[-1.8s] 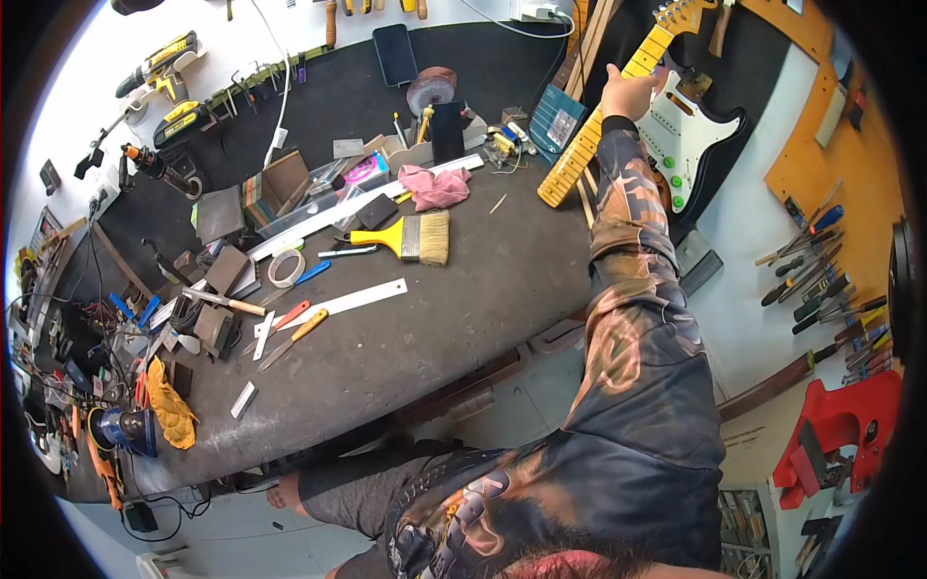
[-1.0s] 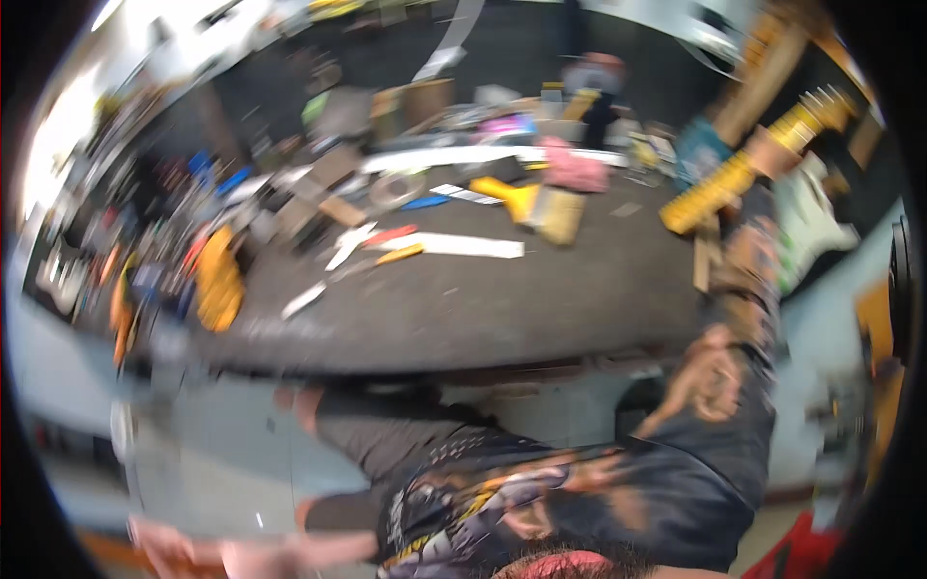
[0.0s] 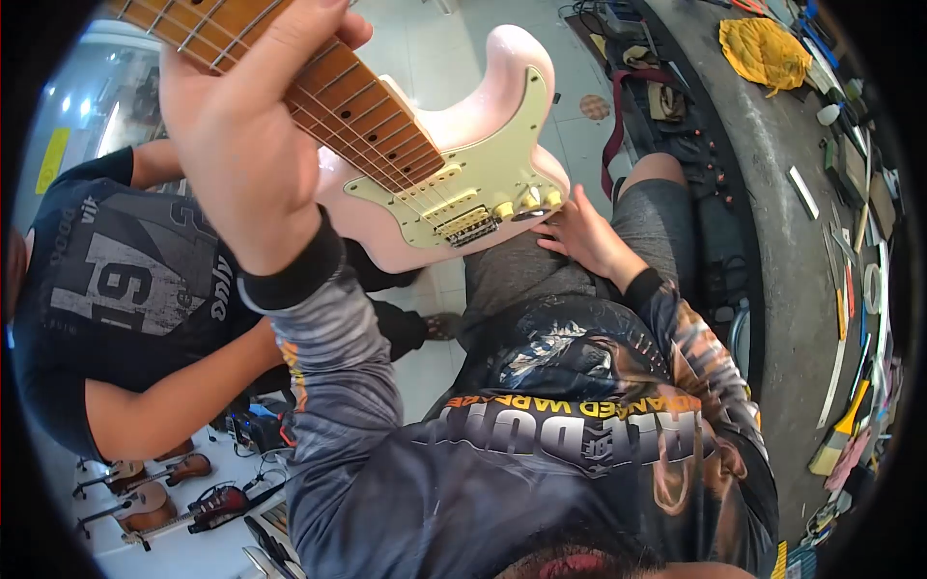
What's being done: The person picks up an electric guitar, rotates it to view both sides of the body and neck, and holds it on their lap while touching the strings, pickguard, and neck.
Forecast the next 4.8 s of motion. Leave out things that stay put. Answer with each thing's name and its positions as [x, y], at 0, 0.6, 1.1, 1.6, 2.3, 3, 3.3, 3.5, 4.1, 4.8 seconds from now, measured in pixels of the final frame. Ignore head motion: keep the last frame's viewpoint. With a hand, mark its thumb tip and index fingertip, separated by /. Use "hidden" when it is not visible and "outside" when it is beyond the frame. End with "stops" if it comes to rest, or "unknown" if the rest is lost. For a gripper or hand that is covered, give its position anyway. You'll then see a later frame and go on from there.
pink electric guitar: [420, 181] [373, 222] [312, 364] [329, 412] [327, 429] [324, 412] [324, 404] [324, 405] [327, 407] [337, 409]
right hand: [580, 184]/[539, 196] [519, 130]/[490, 159] [496, 64]/[468, 84] [504, 93]/[490, 104] [537, 78]/[537, 102] [539, 77]/[542, 100] [552, 70]/[552, 97] [570, 60]/[554, 90] [592, 57]/[550, 81] [605, 57]/[563, 83]

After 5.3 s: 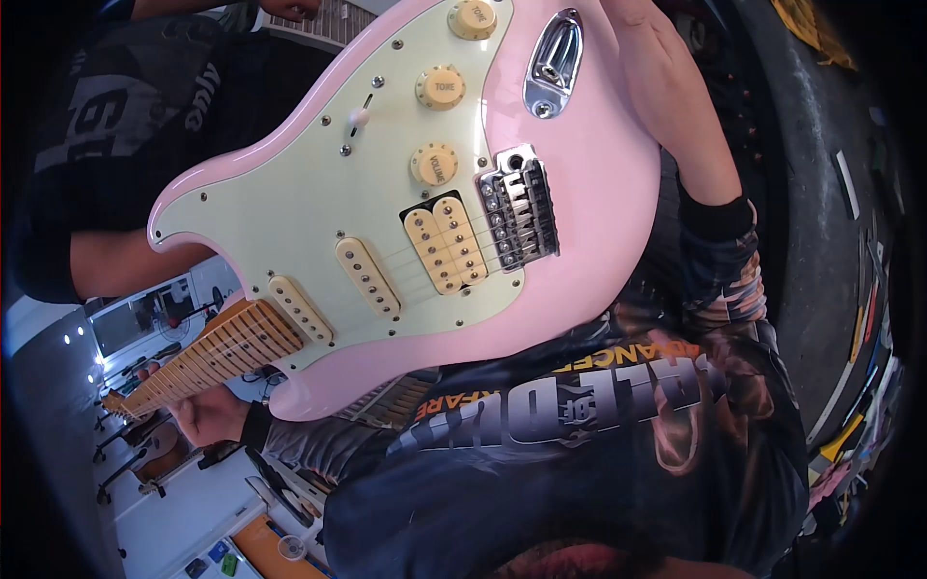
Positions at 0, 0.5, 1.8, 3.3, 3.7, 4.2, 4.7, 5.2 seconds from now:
pink electric guitar: [304, 311] [306, 306] [348, 155] [373, 148] [366, 145] [370, 146] [366, 156] [343, 182]
left hand: [183, 405]/[145, 370] [182, 394]/[150, 356] [86, 132]/[96, 109] [148, 76]/[138, 82] [148, 78]/[138, 84] [152, 82]/[142, 86] [141, 109]/[134, 96] [130, 171]/[122, 142]
right hand: outside/[561, 3] outside/[566, 7] [558, 124]/[531, 122] [544, 105]/[518, 93] [541, 103]/[514, 91] [546, 106]/[518, 93] [549, 107]/[524, 98] [533, 108]/[505, 107]

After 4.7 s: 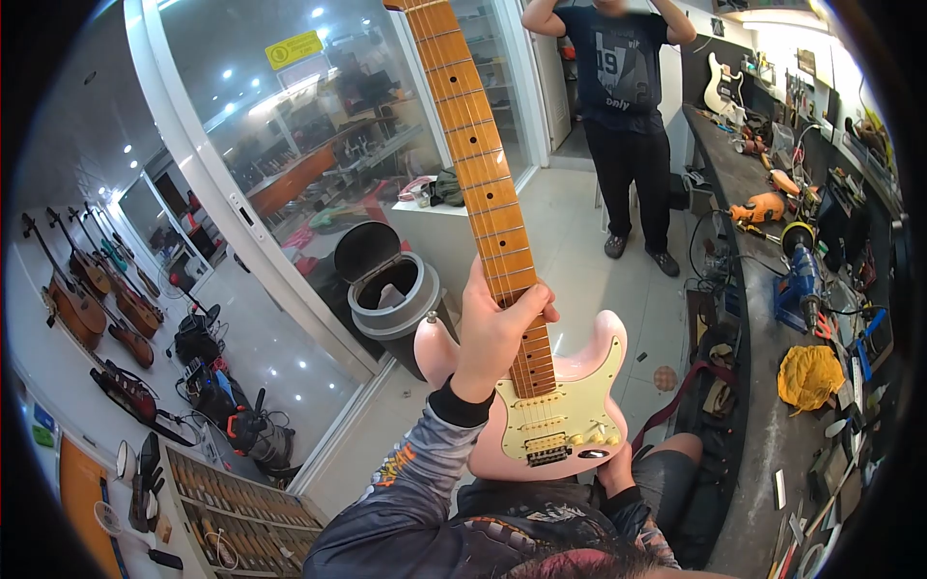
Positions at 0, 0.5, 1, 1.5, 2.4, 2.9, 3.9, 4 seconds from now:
pink electric guitar: [535, 394] [513, 397] [520, 391] [535, 408] [544, 413] [545, 409] [552, 419] [551, 420]
left hand: [542, 286]/[522, 254] [495, 292]/[486, 257] [348, 122]/[444, 124] outside outside outside outside outside
right hand: [615, 420]/[602, 407] [607, 417]/[589, 407] [617, 415]/[577, 412] stops

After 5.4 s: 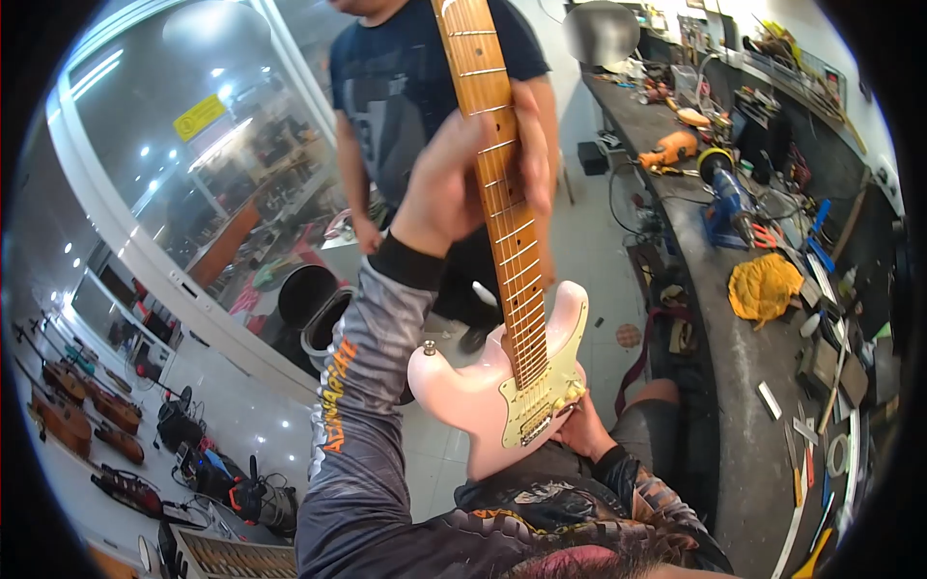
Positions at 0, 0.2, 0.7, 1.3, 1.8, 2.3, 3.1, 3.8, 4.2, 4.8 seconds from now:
pink electric guitar: [527, 379] [550, 380] [577, 358] [515, 319] [479, 404] [478, 402] [490, 401] [507, 392] [512, 391] [517, 391]
left hand: [465, 108]/[535, 108] [578, 309]/[606, 277] [628, 291]/[630, 280] [538, 240]/[532, 241] [388, 334]/[443, 309] [389, 340]/[440, 310] [402, 333]/[452, 305] [422, 308]/[466, 284] [439, 306]/[474, 282] [448, 307]/[477, 282]
right hand: [585, 386]/[550, 391] [588, 386]/[550, 393] [586, 392]/[550, 402] [571, 400]/[546, 406] [538, 411]/[529, 400] [518, 394]/[510, 391] [529, 382]/[535, 390] [548, 385]/[544, 388] [545, 381]/[551, 395] [556, 386]/[553, 382]

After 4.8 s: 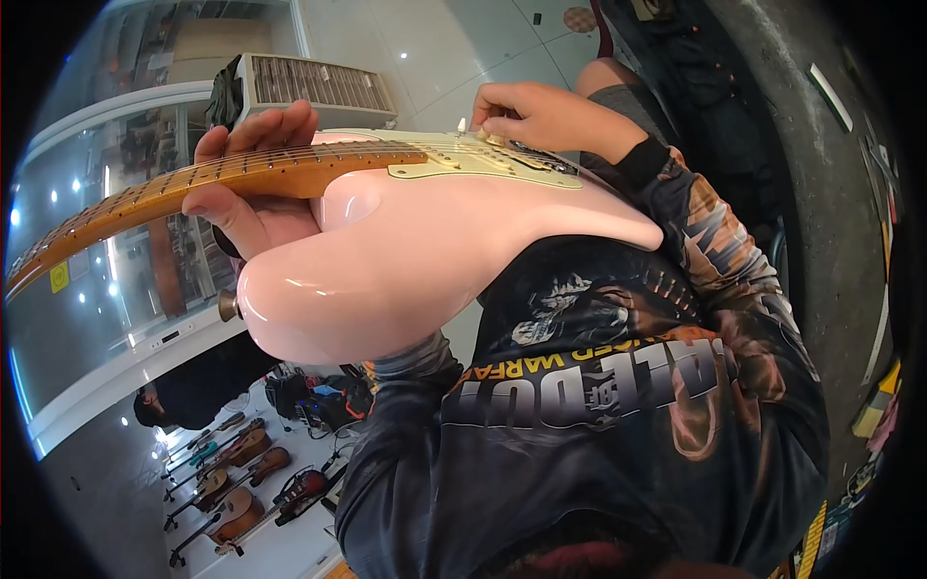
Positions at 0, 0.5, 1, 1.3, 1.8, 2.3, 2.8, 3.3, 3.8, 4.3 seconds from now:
pink electric guitar: [413, 188] [408, 190] [408, 191] [407, 190] [457, 167] [555, 155] [442, 92] [472, 51] [463, 51] [456, 50]
left hand: [182, 227]/[218, 134] [177, 226]/[212, 137] [171, 231]/[212, 141] [172, 229]/[215, 139] [236, 145]/[237, 91] [396, 167]/outside [255, 77]/[325, 33] outside outside outside
right hand: [490, 130]/[485, 125] [490, 130]/[482, 122] [500, 137]/[488, 133] [503, 137]/[487, 131] [491, 155]/[476, 145] [539, 128]/[526, 118] [507, 30]/[495, 23] [514, 20]/[501, 14] [496, 69]/[485, 64] [492, 75]/[483, 71]

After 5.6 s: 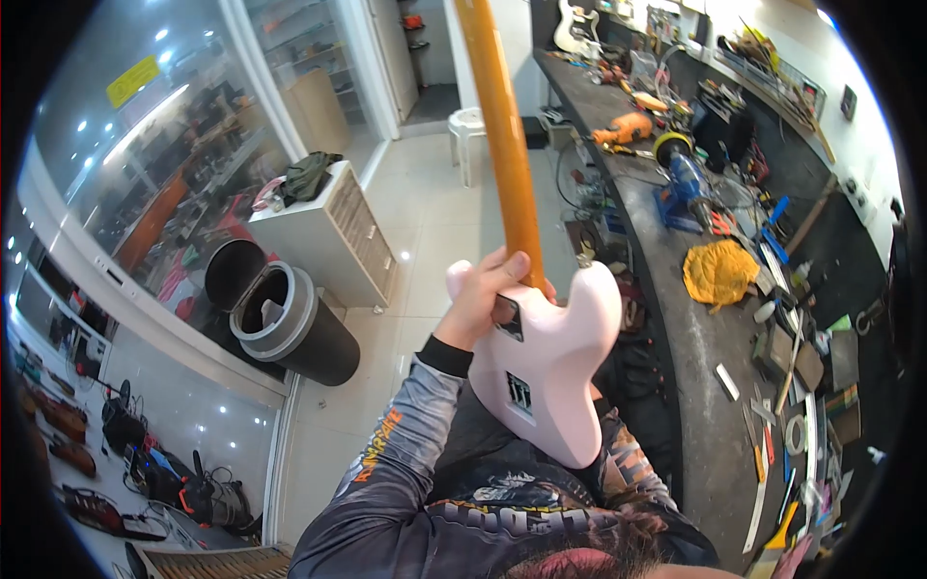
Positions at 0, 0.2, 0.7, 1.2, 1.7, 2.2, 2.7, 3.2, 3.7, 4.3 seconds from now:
pink electric guitar: [533, 316] [528, 326] [469, 363] [423, 398] [370, 403] [379, 398] [400, 401] stops
left hand: [521, 250]/[540, 264] [515, 255]/[534, 266] [416, 297]/[444, 271] [360, 347]/[374, 358] [267, 355]/[292, 349] [269, 344]/[296, 349] [277, 340]/[300, 351] [284, 338]/[299, 347] [291, 342]/[311, 356] [292, 339]/[313, 355]
right hand: [531, 358]/[525, 354] [526, 362]/[521, 358] [507, 374]/[504, 369] [496, 401]/[488, 394] [412, 391]/[417, 399] [425, 383]/[436, 390] [438, 376]/[447, 383] [435, 381]/[452, 386] [434, 386]/[447, 388] [433, 387]/[444, 392]

